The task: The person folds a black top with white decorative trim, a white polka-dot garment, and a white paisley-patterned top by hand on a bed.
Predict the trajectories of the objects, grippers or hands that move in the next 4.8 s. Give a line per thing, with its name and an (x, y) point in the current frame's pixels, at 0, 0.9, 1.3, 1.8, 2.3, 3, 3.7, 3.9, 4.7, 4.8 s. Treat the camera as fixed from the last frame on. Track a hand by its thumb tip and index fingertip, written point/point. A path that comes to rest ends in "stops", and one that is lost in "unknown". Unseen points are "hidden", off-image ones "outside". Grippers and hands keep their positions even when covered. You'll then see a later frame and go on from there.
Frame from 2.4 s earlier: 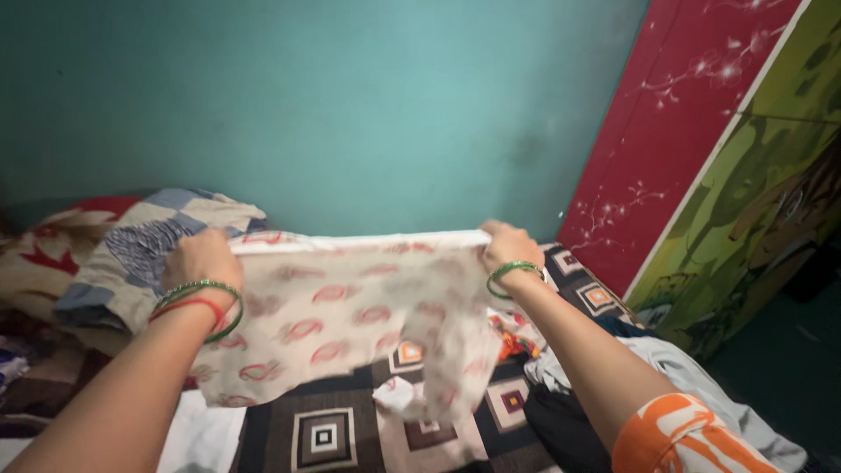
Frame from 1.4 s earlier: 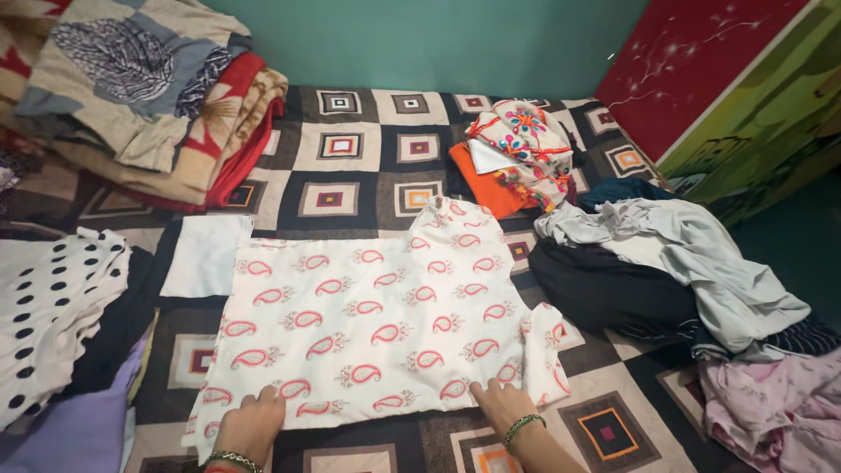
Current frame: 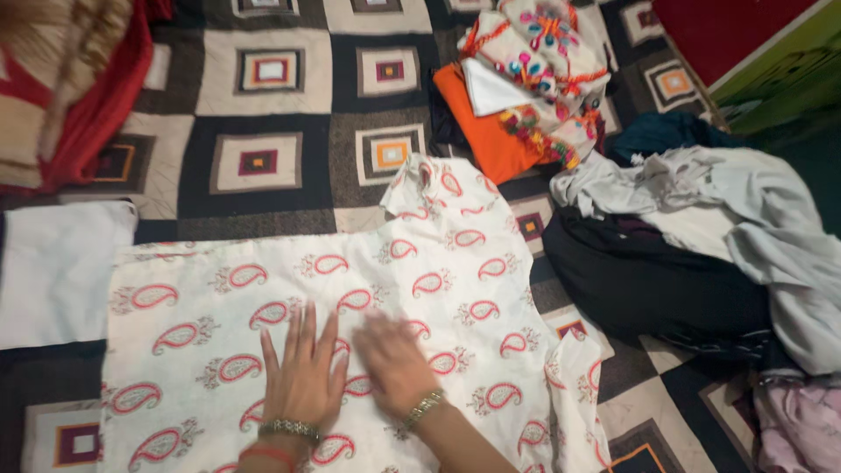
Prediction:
white paisley-patterned top: (342, 355) (340, 353) (329, 347) (323, 359) (336, 364) (340, 377) (346, 387) (342, 380) (344, 377) (355, 381)
left hand: (337, 366)/(328, 320) (319, 274)/(311, 234) (266, 276)/(242, 238) (314, 315)/(283, 276) (250, 375)/(214, 339) (263, 465)/(236, 421) outside/(325, 419) (343, 471)/(321, 418) (434, 450)/(416, 405) (481, 425)/(469, 397)
right hand: (381, 371)/(364, 331) (327, 294)/(323, 250) (407, 260)/(409, 221) (395, 302)/(403, 261) (467, 350)/(485, 304) (420, 436)/(433, 379) (450, 469)/(462, 420) (499, 459)/(506, 409) (676, 441)/(666, 429) (663, 428)/(658, 418)

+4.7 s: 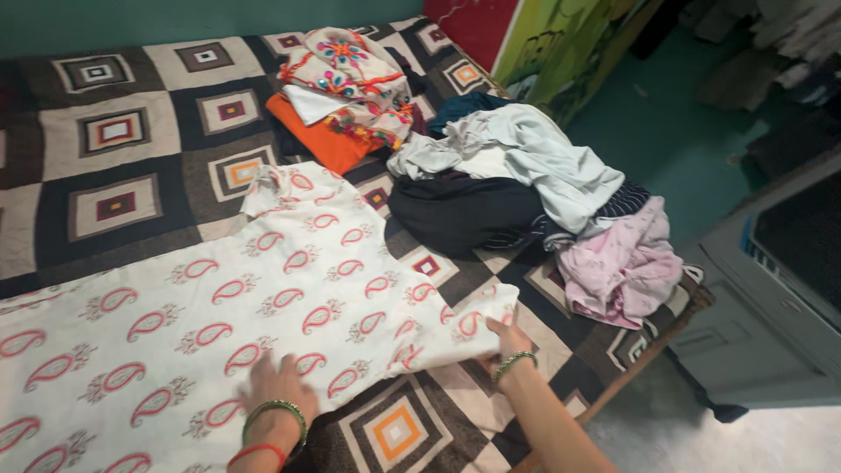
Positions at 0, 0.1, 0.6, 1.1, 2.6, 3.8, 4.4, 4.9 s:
white paisley-patterned top: (210, 348) (219, 347) (220, 343) (217, 343) (222, 334) (237, 310) (235, 303) (238, 299)
left hand: (309, 387)/(290, 360) (337, 351)/(330, 338) (335, 350)/(329, 338) (349, 383)/(334, 375) (383, 366)/(381, 365) (368, 287)/(351, 273) (369, 278)/(359, 270) (369, 277)/(381, 250)
right hand: (488, 318)/(486, 315) (469, 310)/(469, 305) (443, 373)/(433, 347) (457, 367)/(444, 352) (442, 344)/(446, 336) (381, 270)/(379, 256) (392, 254)/(391, 247) (402, 251)/(397, 244)

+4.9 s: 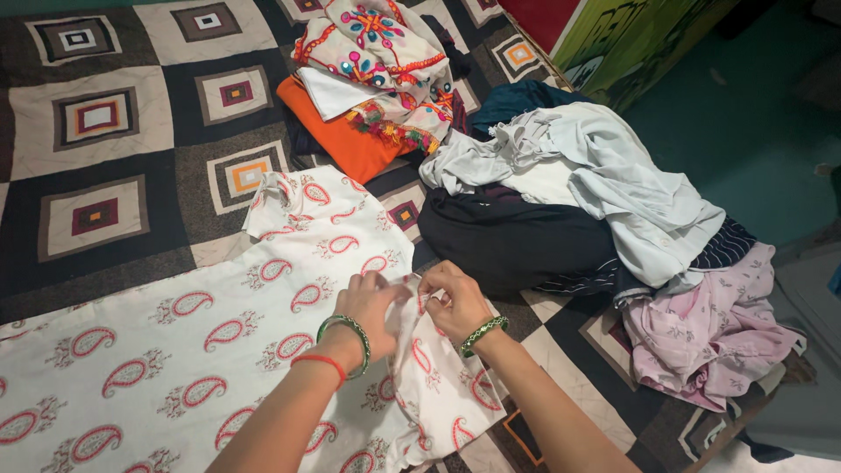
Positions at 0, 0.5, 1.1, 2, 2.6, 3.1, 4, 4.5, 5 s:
white paisley-patterned top: (217, 368) (220, 373) (222, 370) (222, 371) (226, 368) (228, 366) (223, 375) (226, 369) (194, 372)
left hand: (388, 332)/(405, 295) (379, 316)/(367, 303) (383, 326)/(360, 328) (354, 320)/(346, 307) (364, 328)/(347, 309) (361, 331)/(350, 305) (398, 382)/(388, 314) (389, 406)/(371, 304) (340, 356)/(332, 302)
right hand: (433, 301)/(426, 291) (421, 311)/(428, 283) (415, 345)/(420, 338) (419, 361)/(408, 343) (402, 361)/(398, 327) (399, 361)/(398, 324) (396, 382)/(400, 330) (409, 429)/(402, 367) (370, 355)/(361, 310)

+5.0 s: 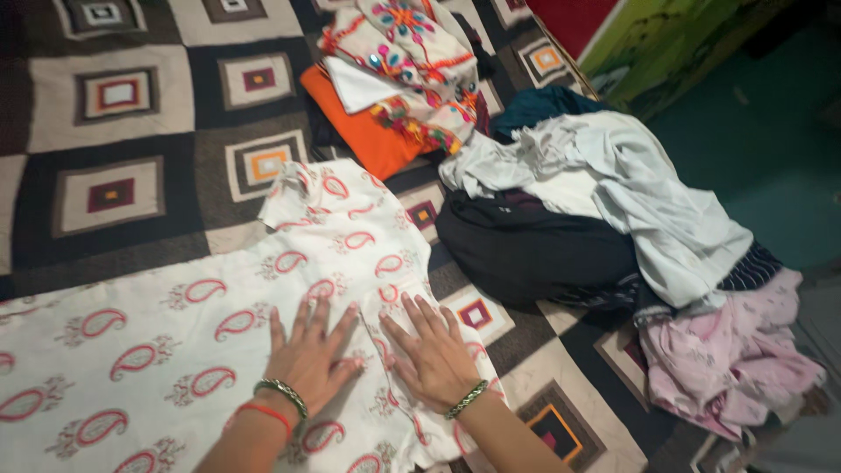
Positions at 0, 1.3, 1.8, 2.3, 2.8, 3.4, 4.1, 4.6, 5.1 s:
white paisley-patterned top: (210, 368) (193, 310) (188, 298) (208, 334) (211, 364) (214, 376) (213, 370) (209, 371) (212, 360)
left hand: (360, 361)/(355, 304) (290, 183)/(288, 196) (338, 212)/(336, 193) (373, 265)/(342, 246) (369, 305)/(351, 286) (332, 298)/(332, 290) (350, 376)/(359, 361) (363, 414)/(360, 384) (373, 414)/(379, 391)
right hand: (392, 363)/(385, 316) (361, 253)/(353, 246) (369, 210)/(358, 188) (399, 257)/(393, 241) (382, 337)/(387, 290) (427, 304)/(405, 272) (414, 373)/(412, 356) (409, 285)/(412, 275) (398, 220)/(399, 219)

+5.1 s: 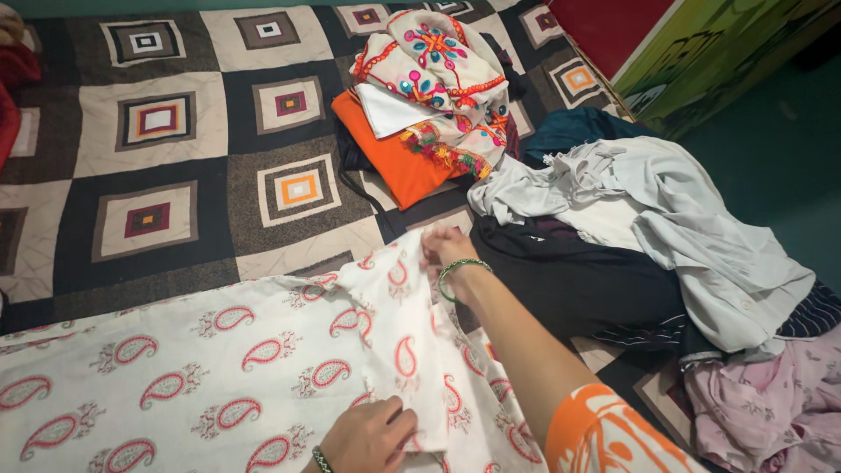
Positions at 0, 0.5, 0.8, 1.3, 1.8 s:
white paisley-patterned top: (236, 392) (247, 394) (245, 400) (241, 400) (248, 437)
left hand: (397, 452)/(404, 427) (394, 431)/(383, 396) (402, 445)/(378, 413) outside/(351, 455) outside
right hand: (424, 244)/(425, 243) (435, 322)/(455, 318) (447, 405)/(462, 393) (461, 404)/(459, 381) outside

